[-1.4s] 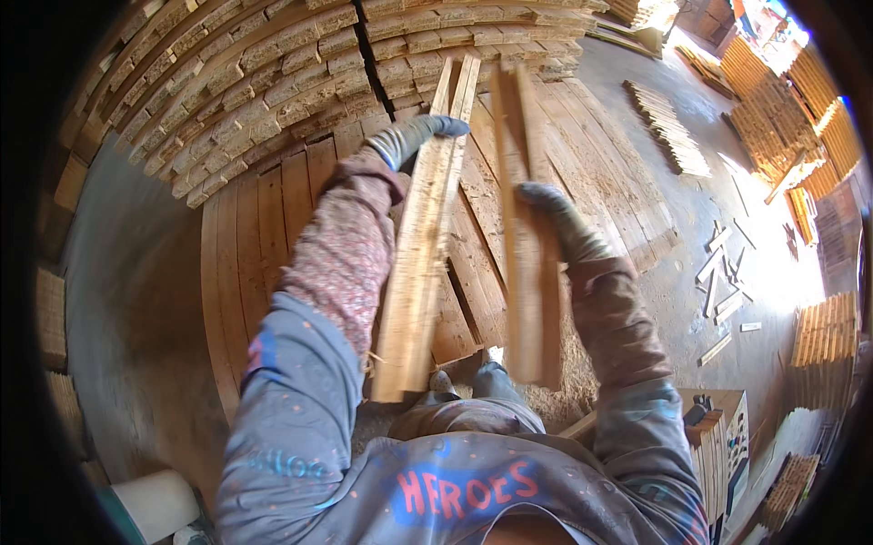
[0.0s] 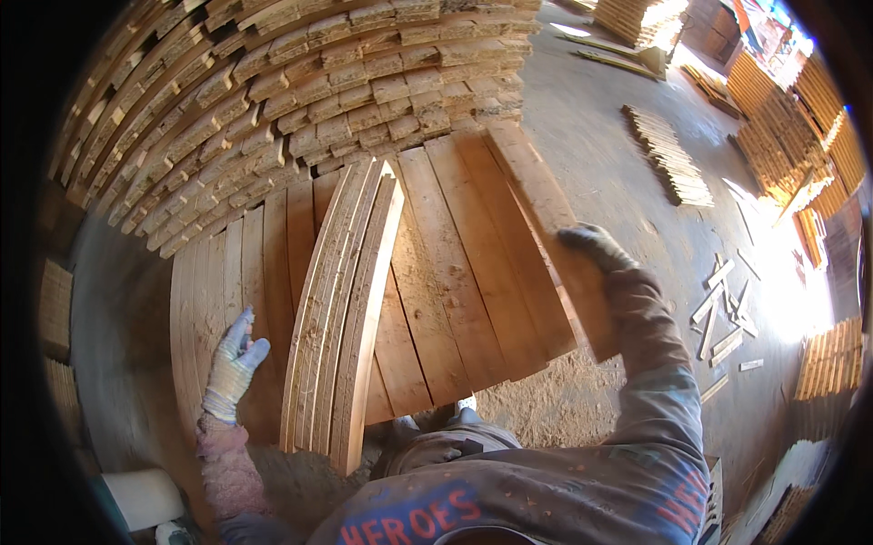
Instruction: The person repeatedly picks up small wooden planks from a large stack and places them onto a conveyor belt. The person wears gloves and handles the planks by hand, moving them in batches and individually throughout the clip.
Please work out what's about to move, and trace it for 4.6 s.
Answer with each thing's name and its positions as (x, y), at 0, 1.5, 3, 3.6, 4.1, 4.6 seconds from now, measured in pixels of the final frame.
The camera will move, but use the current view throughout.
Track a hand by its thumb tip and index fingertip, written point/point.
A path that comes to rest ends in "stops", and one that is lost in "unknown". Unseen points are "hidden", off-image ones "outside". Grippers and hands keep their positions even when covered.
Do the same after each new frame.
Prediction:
bundle of wooden planks: (341, 307) (341, 307) (337, 334) (263, 361) (272, 352) (272, 339)
small bunch of wooden planks: (557, 232) (452, 311) hidden hidden hidden hidden
small bunch of wooden planks: (194, 327) (181, 374) hidden hidden hidden hidden
small bunch of wooden planks: hidden hidden (475, 294) (475, 294) (485, 257) (453, 267)
left hand: (263, 346)/(251, 313) (183, 366)/(193, 359) (304, 314)/(282, 299) (236, 339)/(237, 318) (275, 358)/(247, 296) (349, 357)/(345, 313)
right hand: (565, 232)/(557, 229) (427, 333)/(483, 288) (391, 344)/(414, 339) (312, 357)/(347, 339) (497, 254)/(518, 254) (457, 256)/(464, 252)

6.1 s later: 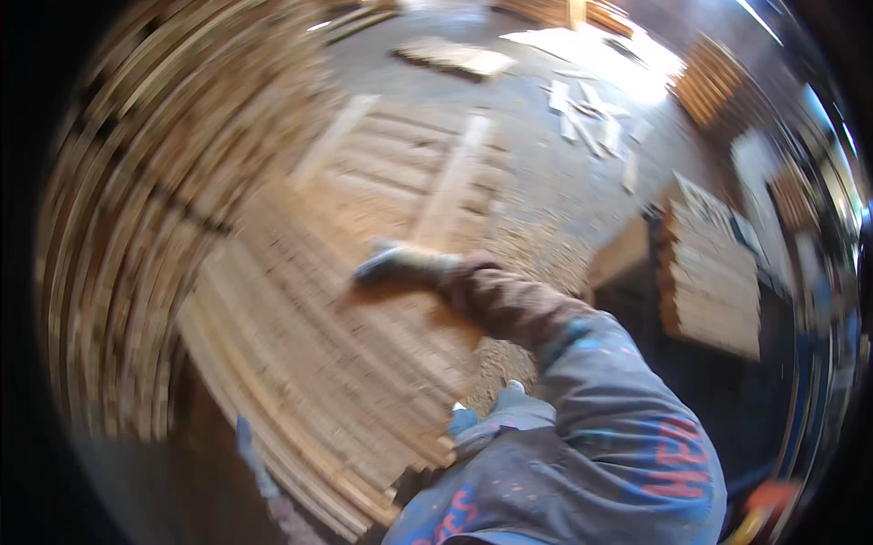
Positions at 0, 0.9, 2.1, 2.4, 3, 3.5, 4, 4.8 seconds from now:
bundle of wooden planks: (327, 354) (661, 412) (717, 408) (695, 430) stops
single wooden plank: hidden hidden (324, 243) (324, 243) (686, 308) (685, 510) stops
left hand: (231, 397)/(241, 381) (703, 348)/(701, 349) (272, 313)/(246, 292) (281, 382)/(250, 366) (340, 286)/(328, 251) (684, 354)/(716, 340) (715, 218)/(706, 213) (703, 205)/(694, 208)
right hand: (369, 266)/(354, 266) (680, 510)/(686, 493) (672, 350)/(681, 329) (334, 248)/(355, 213) (685, 336)/(685, 335) (683, 502)/(678, 515) (668, 532)/(667, 544) (696, 488)/(705, 496)

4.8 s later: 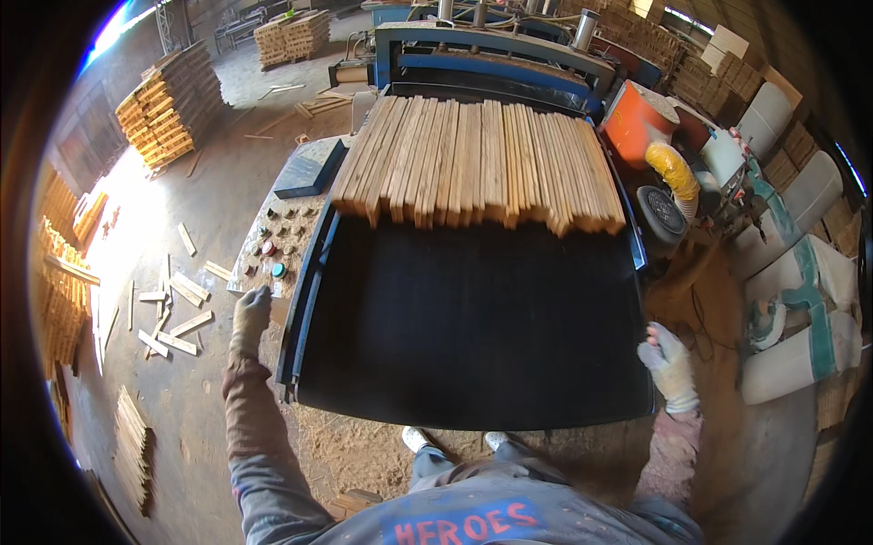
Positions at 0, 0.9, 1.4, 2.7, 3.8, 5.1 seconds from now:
right hand: (642, 350)/(651, 326) (457, 481)/(428, 475) outside outside outside outside

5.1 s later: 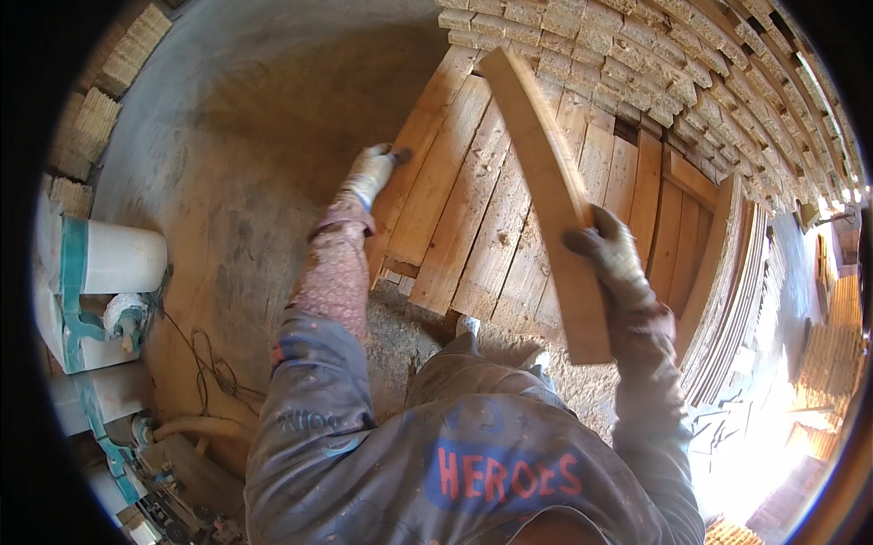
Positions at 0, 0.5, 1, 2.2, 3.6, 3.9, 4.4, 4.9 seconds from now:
bundle of wooden planks: (723, 293) (723, 293) (723, 293) (738, 311) (763, 420) outside outside outside
wooden spacer planks: (557, 204) (698, 263) (742, 320) hidden hidden hidden hidden hidden
small bunch of wooden planks: (409, 157) (438, 177) (478, 182) hidden hidden hidden hidden hidden
left hand: (406, 147)/(393, 148) (452, 160)/(442, 157) (470, 166)/(468, 160) (710, 276)/(698, 205) (755, 319)/(756, 317) outside outside (670, 515)/(677, 507)
right hand: (570, 236)/(574, 211) (701, 335)/(702, 296) (726, 389)/(734, 362) (728, 342)/(742, 329) (737, 474)/(740, 471) outside outside outside

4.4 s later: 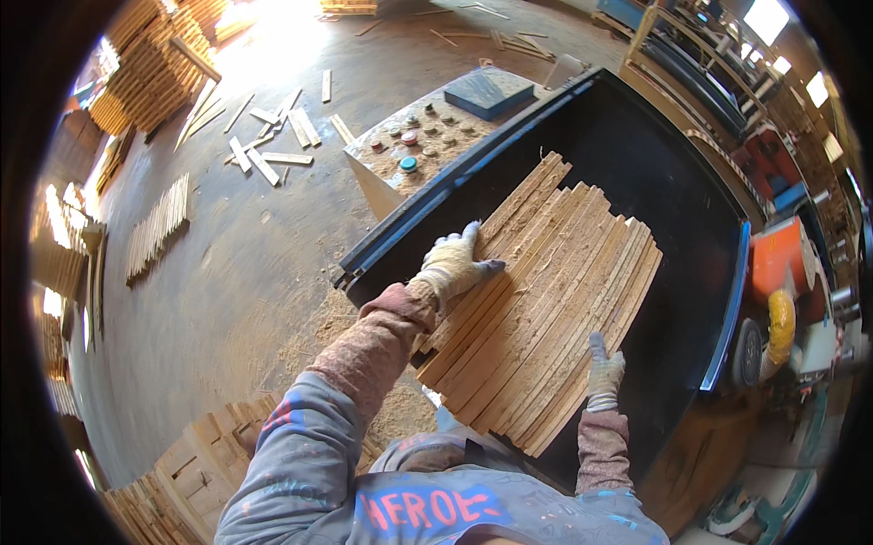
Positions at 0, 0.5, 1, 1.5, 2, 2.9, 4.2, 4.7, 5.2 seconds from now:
bundle of wooden planks: (543, 300) (485, 236) stops
wooden spacer planks: hidden hidden (287, 495) (226, 544) outside outside hidden hidden hidden
left hand: (502, 267)/(473, 223) (357, 339)/(340, 312) outside outside outside outside outside outside outside
right hand: (590, 334)/(601, 350) (575, 240)/(589, 254) (266, 445)/(237, 475) (210, 508)/(197, 527) (232, 531)/(213, 526) outside (218, 492)/(197, 472) (230, 396)/(223, 397) (181, 428)/(187, 426)

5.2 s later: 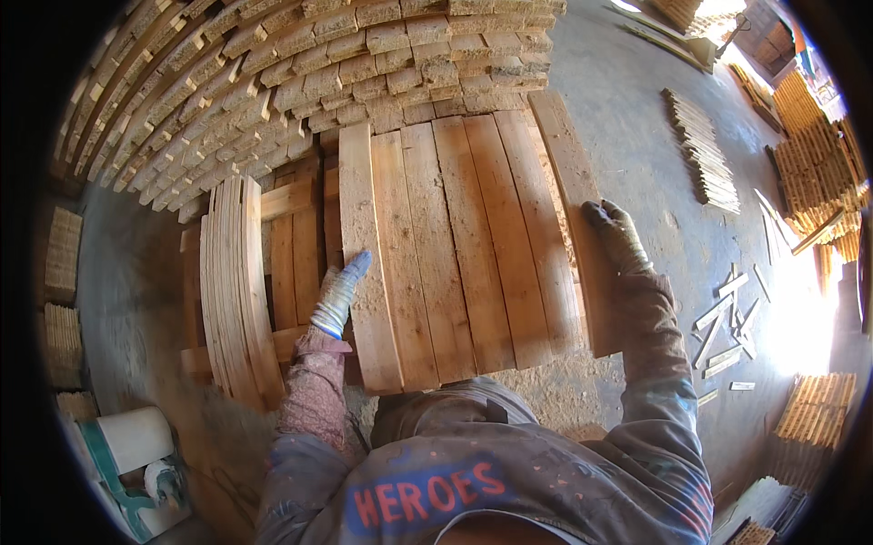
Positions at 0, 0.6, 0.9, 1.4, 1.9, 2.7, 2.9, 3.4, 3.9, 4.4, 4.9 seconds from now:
bundle of wooden planks: (239, 290) (239, 290) (239, 290) (239, 290) (239, 290) (246, 292) (251, 290) (253, 309) (232, 417) outside outside
small bunch of wooden planks: (366, 256) (389, 256) (430, 241) (291, 269) (173, 314) hidden hidden hidden hidden hidden hidden
small bunch of wooden planks: (580, 218) (521, 240) (532, 240) (487, 249) (446, 252) hidden hidden hidden hidden hidden hidden
left hand: (364, 257)/(363, 254) (375, 266)/(386, 257) (411, 257)/(427, 246) (274, 311)/(281, 301) (179, 327)/(156, 303) (198, 305)/(204, 295) (204, 313)/(208, 307) (194, 311)/(205, 309) (167, 302)/(203, 293) outside outside
right hand: (582, 207)/(577, 211) (529, 231)/(522, 226) (542, 220)/(528, 216) (519, 235)/(491, 235) (447, 242)/(477, 202) (293, 281)/(335, 246) (286, 293)/(339, 253) (277, 298)/(321, 264) (241, 498)/(318, 515) outside outside

